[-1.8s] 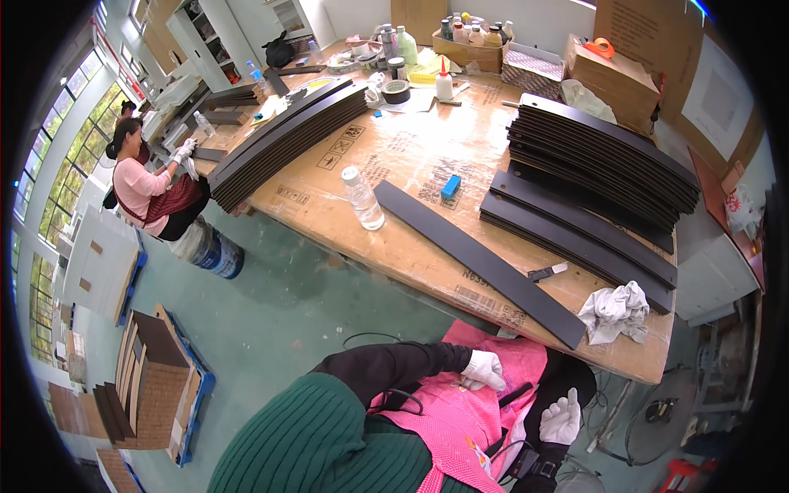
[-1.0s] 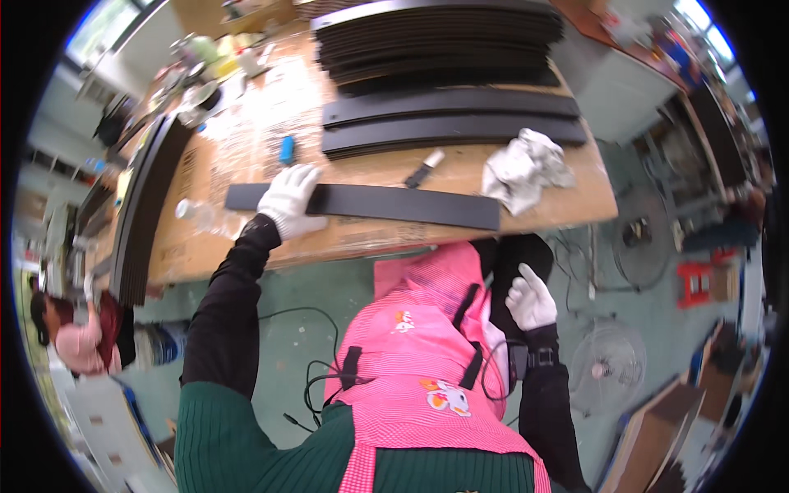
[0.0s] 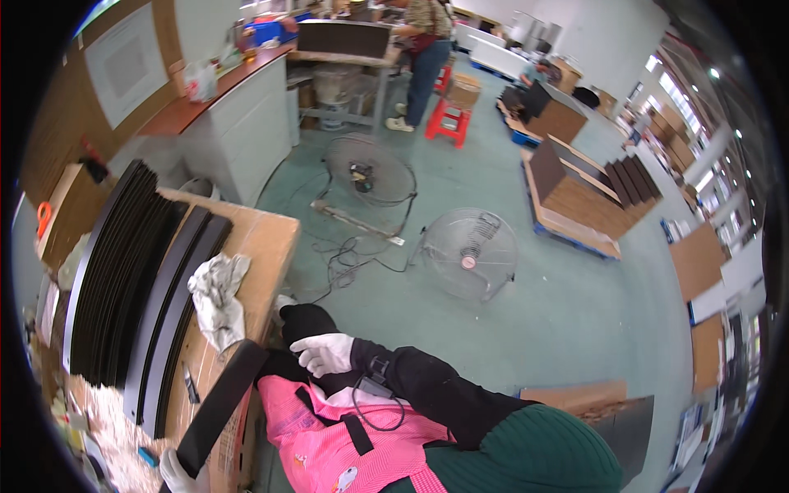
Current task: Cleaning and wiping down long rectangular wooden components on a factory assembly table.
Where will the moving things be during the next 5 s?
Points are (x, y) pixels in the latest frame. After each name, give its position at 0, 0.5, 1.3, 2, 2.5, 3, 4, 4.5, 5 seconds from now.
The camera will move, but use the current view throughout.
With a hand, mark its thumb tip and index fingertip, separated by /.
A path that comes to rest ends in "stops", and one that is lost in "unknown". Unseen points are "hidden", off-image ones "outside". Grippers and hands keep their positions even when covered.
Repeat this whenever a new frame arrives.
long black plank: (212, 417) (257, 382) (98, 312) (69, 259) (83, 263) (93, 262) hidden hidden hidden
long black plank: (158, 308) (158, 308) (158, 308) (158, 308) (158, 308) (158, 308) (156, 315) (226, 354) (223, 363)
white cleaning rag: (219, 299) (219, 299) (219, 299) (258, 307) (258, 314) (262, 318) (221, 333) (292, 250) (218, 441)
left hand: (199, 468)/(171, 453) (228, 441)/(195, 421) (102, 386)/(59, 351) (71, 261)/(58, 260) (86, 266)/(74, 265) (86, 271)/(78, 277) (159, 359)/(137, 349) (236, 390)/(208, 387) (236, 463)/(197, 457)
right hand: (298, 346)/(289, 351) (330, 302)/(301, 322) (255, 273)/(245, 288) (238, 282)/(246, 264) (235, 289)/(249, 274) (242, 295)/(255, 276) (208, 332)/(196, 302) (280, 225)/(290, 209) (204, 448)/(188, 435)

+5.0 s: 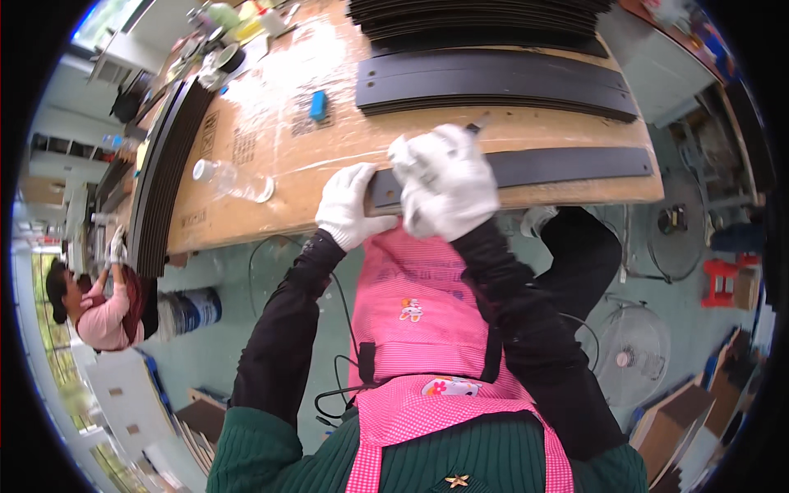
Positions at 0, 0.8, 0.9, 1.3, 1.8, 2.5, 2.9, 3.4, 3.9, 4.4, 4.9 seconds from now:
long black plank: (524, 166) (506, 173) (507, 172) (519, 170) (498, 174) (528, 164) (517, 170) (519, 168) (526, 171) (516, 187) (514, 187)
white cleaning rag: (422, 187) (631, 154) (601, 153) (567, 160) (523, 177) (492, 187) (638, 170) (446, 190) (659, 178) (653, 174) (654, 174)
left hand: (390, 210)/(371, 163) (384, 214)/(370, 174) (384, 213)/(369, 174) (375, 213)/(364, 176) (380, 209)/(369, 170) (377, 210)/(364, 172) (396, 201)/(381, 162) (393, 203)/(370, 150) (389, 211)/(382, 168) (368, 227)/(359, 179) (373, 223)/(359, 183)
right hand: (411, 176)/(419, 151) (630, 136)/(641, 145) (590, 135)/(597, 148) (558, 136)/(566, 144) (515, 162)/(517, 155) (485, 177)/(488, 172) (629, 153)/(642, 163) (373, 193)/(376, 184) (659, 160)/(666, 162) stops

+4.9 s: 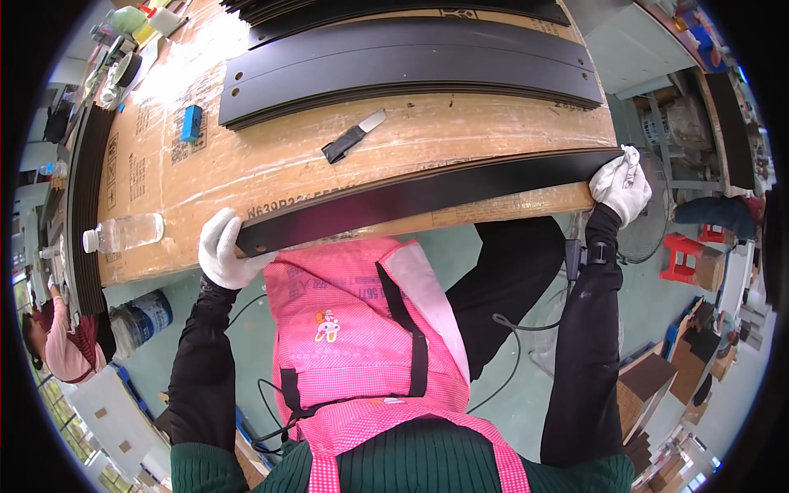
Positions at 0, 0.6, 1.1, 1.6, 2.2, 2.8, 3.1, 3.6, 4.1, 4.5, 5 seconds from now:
long black plank: (432, 190) (429, 175) (445, 171) (446, 168) (448, 168) (443, 172) (435, 174) (442, 172) (442, 172) (434, 168) (389, 177)
white cleaning rag: (616, 173) (611, 164) (608, 163) (609, 161) (564, 164) (559, 180) (575, 193) (482, 186) (581, 162) (639, 172) (580, 135)
left hand: (268, 247)/(236, 218) (270, 245)/(249, 203) (266, 243)/(247, 201) (265, 242)/(244, 199) (267, 243)/(246, 200) (270, 241)/(246, 198) (268, 243)/(245, 200) (265, 246)/(240, 204) (263, 241)/(243, 198) (261, 230)/(238, 186) (267, 228)/(243, 186)
right hand: (624, 157)/(634, 161) (616, 153)/(629, 155) (616, 153)/(626, 155) (612, 148)/(620, 152) (559, 161)/(556, 159) (555, 187)/(556, 177) (561, 166)/(576, 166) (476, 177)/(479, 165) (616, 143)/(627, 148) (691, 162)/(692, 170) (539, 123)/(552, 110)

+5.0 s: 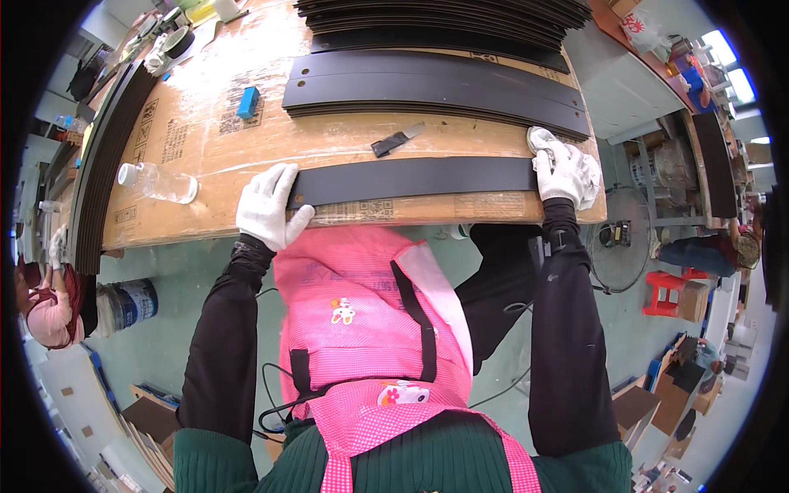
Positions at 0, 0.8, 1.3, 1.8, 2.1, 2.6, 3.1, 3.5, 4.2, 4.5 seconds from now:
long black plank: (425, 176) (378, 193) (422, 183) stops
white cleaning rag: (573, 165) (501, 141) stops
small blue block: (248, 102) (248, 102) (223, 40) (186, 25) (202, 16) (102, 83) (110, 121) (107, 128) (108, 116) (100, 110)
clear plastic bottle: (159, 182) (159, 182) (159, 182) (159, 182) (175, 184) (120, 213) (134, 204) stops
left hand: (304, 208)/(294, 164) (305, 222)/(289, 175) (272, 277)/(275, 261) (176, 269)/(178, 265) (180, 197)/(195, 170) (133, 217)/(129, 192) (144, 210)/(145, 193) unknown
right hand: (541, 153)/(552, 144) (320, 88)/(310, 82) (227, 34)/(234, 32) (192, 11)/(194, 20) outside/(216, 6) (104, 88)/(109, 74) (112, 125)/(112, 118) (110, 130)/(110, 123) (109, 119)/(113, 108) (102, 103)/(108, 108)

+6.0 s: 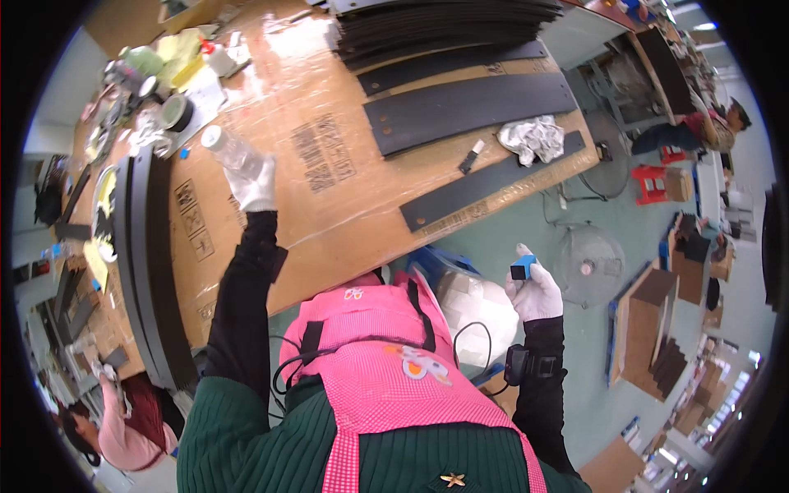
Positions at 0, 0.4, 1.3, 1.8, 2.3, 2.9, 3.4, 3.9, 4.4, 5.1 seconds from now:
long black plank: (493, 179) (493, 179) (483, 196) stops
small blue block: (523, 267) (548, 253) (523, 154) (493, 167) (480, 168) stops
clear plastic bottle: (234, 153) (271, 146) hidden hidden hidden hidden hidden hidden hidden hidden
left hand: (272, 156)/(237, 148) (298, 142)/(269, 136) (430, 235)/(414, 196) (423, 233)/(407, 194) (439, 224)/(419, 191) (440, 224)/(418, 192) unknown
right hand: (535, 270)/(522, 250) (557, 250)/(548, 235) (527, 157)/(512, 147) (497, 174)/(486, 160) (486, 176)/(472, 163) stops

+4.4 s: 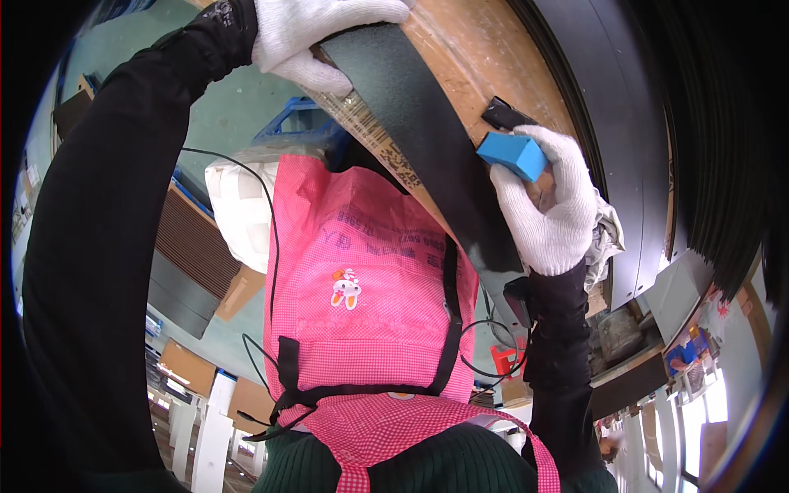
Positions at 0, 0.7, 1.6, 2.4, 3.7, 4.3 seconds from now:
long black plank: (444, 160) (438, 161) (443, 162) (436, 156) (395, 121) (413, 132)
small blue block: (512, 155) (503, 144) (517, 133) (506, 150) (454, 8) outside
right hand: (499, 171)/(521, 135) (496, 162)/(512, 124) (506, 150)/(525, 110) (495, 164)/(510, 126) (443, 17)/outside outside

